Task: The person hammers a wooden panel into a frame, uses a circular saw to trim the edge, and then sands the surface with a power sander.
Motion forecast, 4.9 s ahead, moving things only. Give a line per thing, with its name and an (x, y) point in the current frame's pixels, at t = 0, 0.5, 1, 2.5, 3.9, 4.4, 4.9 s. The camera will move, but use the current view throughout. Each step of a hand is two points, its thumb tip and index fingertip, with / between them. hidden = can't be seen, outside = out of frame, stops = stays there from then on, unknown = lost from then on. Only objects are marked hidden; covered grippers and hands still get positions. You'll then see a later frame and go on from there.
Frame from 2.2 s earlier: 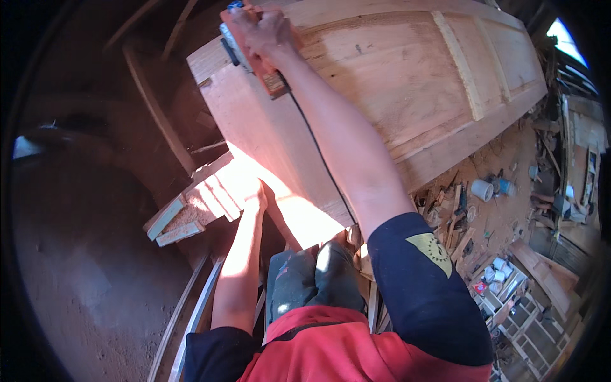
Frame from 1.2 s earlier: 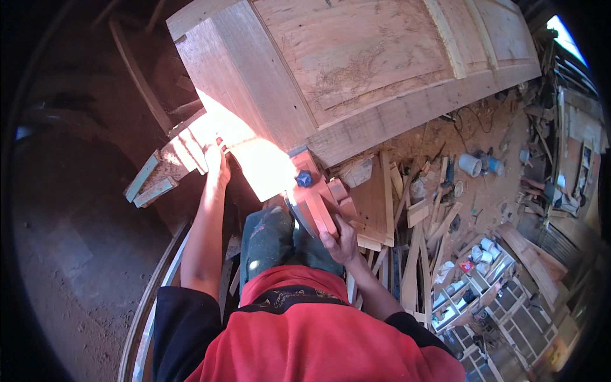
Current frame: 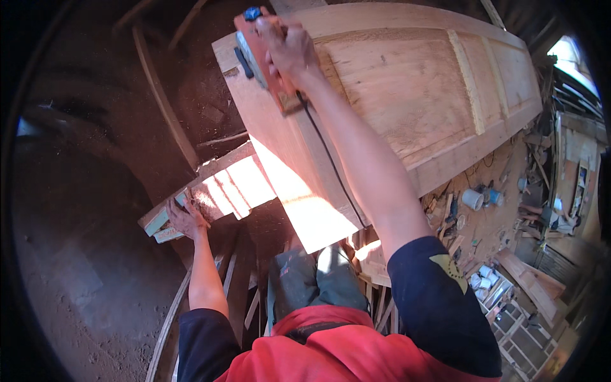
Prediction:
orange electric planer: (267, 57) (287, 110) (352, 259) (261, 51) (283, 89) (252, 17) (445, 170)
black planer power cord: (331, 160) (332, 206) hidden (321, 160) hidden (291, 68) (417, 147)
left hand: (185, 199)/(172, 199) (188, 194)/(172, 194) (187, 189)/(171, 189) (194, 181)/(177, 182) (200, 173)/(183, 175) (202, 170)/(185, 172) (199, 165)/(183, 167)
right hand: (257, 23)/(264, 42) (295, 88)/(293, 106) (357, 285)/(356, 275) (251, 21)/(258, 34) (278, 88)/(285, 93) outside (473, 176)/(463, 165)

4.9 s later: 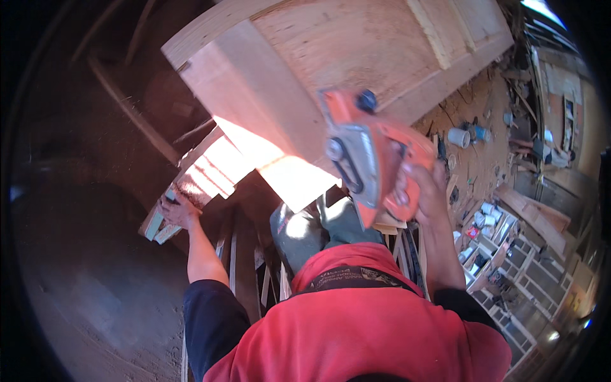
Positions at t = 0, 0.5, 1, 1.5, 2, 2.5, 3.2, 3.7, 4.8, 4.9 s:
orange electric planer: (374, 160) (505, 205) (500, 179) (455, 203) (470, 209) (487, 197) (539, 114) (536, 81) (528, 38) (529, 37)
black planer power cord: (347, 138) (460, 201) (451, 193) (425, 234) (452, 208) (469, 189) (528, 117) (526, 89) (522, 57) (519, 56)
left hand: (173, 190)/(161, 196) (312, 131)/(298, 108) (330, 154)/(320, 127) (269, 236)/(264, 214) (387, 134)/(377, 138) (476, 87)/(477, 78) (486, 63)/(483, 52) (487, 61)/(484, 50) (512, 66)/(507, 60) (506, 67)/(501, 64)
right hand: (406, 161)/(397, 149) (499, 229)/(502, 219) (498, 193)/(504, 185) (456, 210)/(457, 206) (470, 216)/(471, 214) (491, 202)/(489, 203) (539, 120)/(539, 121) (540, 87)/(539, 87) (535, 41)/(531, 39) (534, 39)/(531, 37)

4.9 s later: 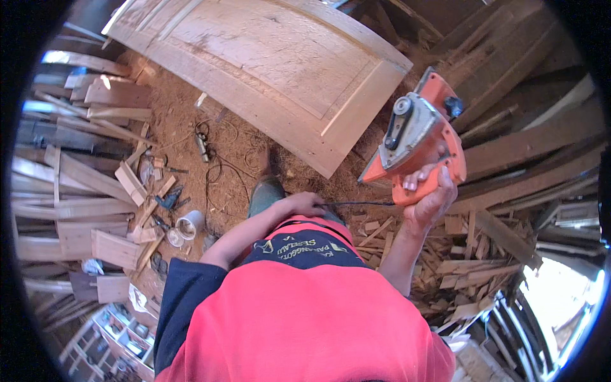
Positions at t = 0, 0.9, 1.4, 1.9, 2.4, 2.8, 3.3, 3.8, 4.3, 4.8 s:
orange electric planer: (420, 141) (336, 150) (345, 162) (322, 140) (272, 105) (223, 73) (175, 48) (205, 68) (357, 182) (336, 167)
black planer power cord: (355, 203) (312, 217) (293, 216) (296, 204) (278, 175) (234, 150) (195, 109) (222, 144) (308, 222) (299, 227)
left hand: (318, 214)/(323, 206) (266, 253)/(265, 249) (266, 241)/(265, 236) (271, 244)/(271, 244) (252, 232)/(253, 236) (226, 216)/(228, 220) (206, 184)/(213, 188) (185, 218)/(204, 216) (239, 218)/(250, 221) (238, 242)/(247, 245)
right hand: (443, 169)/(436, 163) (348, 149)/(348, 158) (354, 165)/(358, 172) (327, 137)/(331, 145) (271, 100)/(280, 108) (216, 70)/(225, 74) (167, 42)/(175, 43) (196, 59)/(205, 69) (366, 192)/(367, 193) (346, 177)/(349, 182)

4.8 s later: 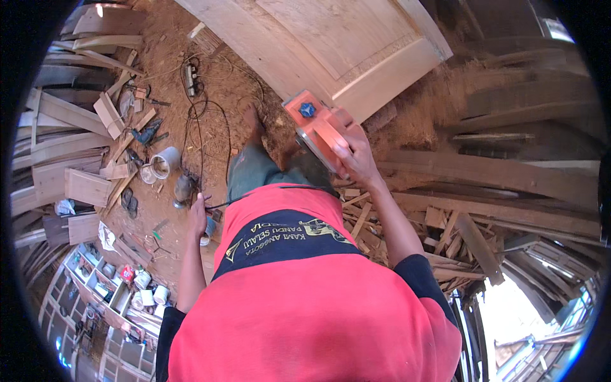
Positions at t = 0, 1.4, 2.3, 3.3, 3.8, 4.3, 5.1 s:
orange electric planer: (323, 132) (317, 124) (348, 154) (245, 49) (197, 9) outside outside
black planer power cord: (267, 189) (278, 183) (280, 185) (248, 137) (204, 91) (171, 58) (141, 25)
left hand: (199, 194)/(210, 196) (200, 199)/(212, 202) (221, 182)/(231, 187) (198, 188)/(213, 192) (167, 152)/(184, 159) (147, 129)/(167, 135) (134, 111)/(156, 103)
right hand: (333, 148)/(334, 151) (321, 137)/(323, 137) (354, 171)/(354, 169) (236, 45)/(250, 56) (190, 7)/(204, 15) outside unknown

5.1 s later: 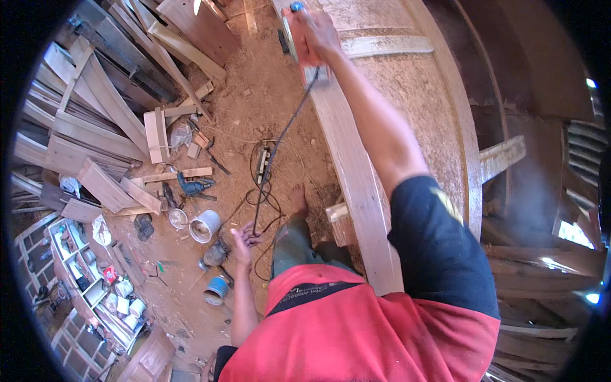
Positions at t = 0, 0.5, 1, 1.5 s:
orange electric planer: (305, 40) (371, 250) (355, 186) (319, 83)
black planer power cord: (276, 145) (310, 269) (303, 234) (277, 152)
left hand: (231, 231)/(251, 225) (238, 259)/(247, 266) (225, 242)/(237, 250) (208, 176)/(218, 192)
right hand: (301, 19)/(304, 29) (375, 264)/(369, 260) (357, 195)/(356, 200) (322, 89)/(324, 91)

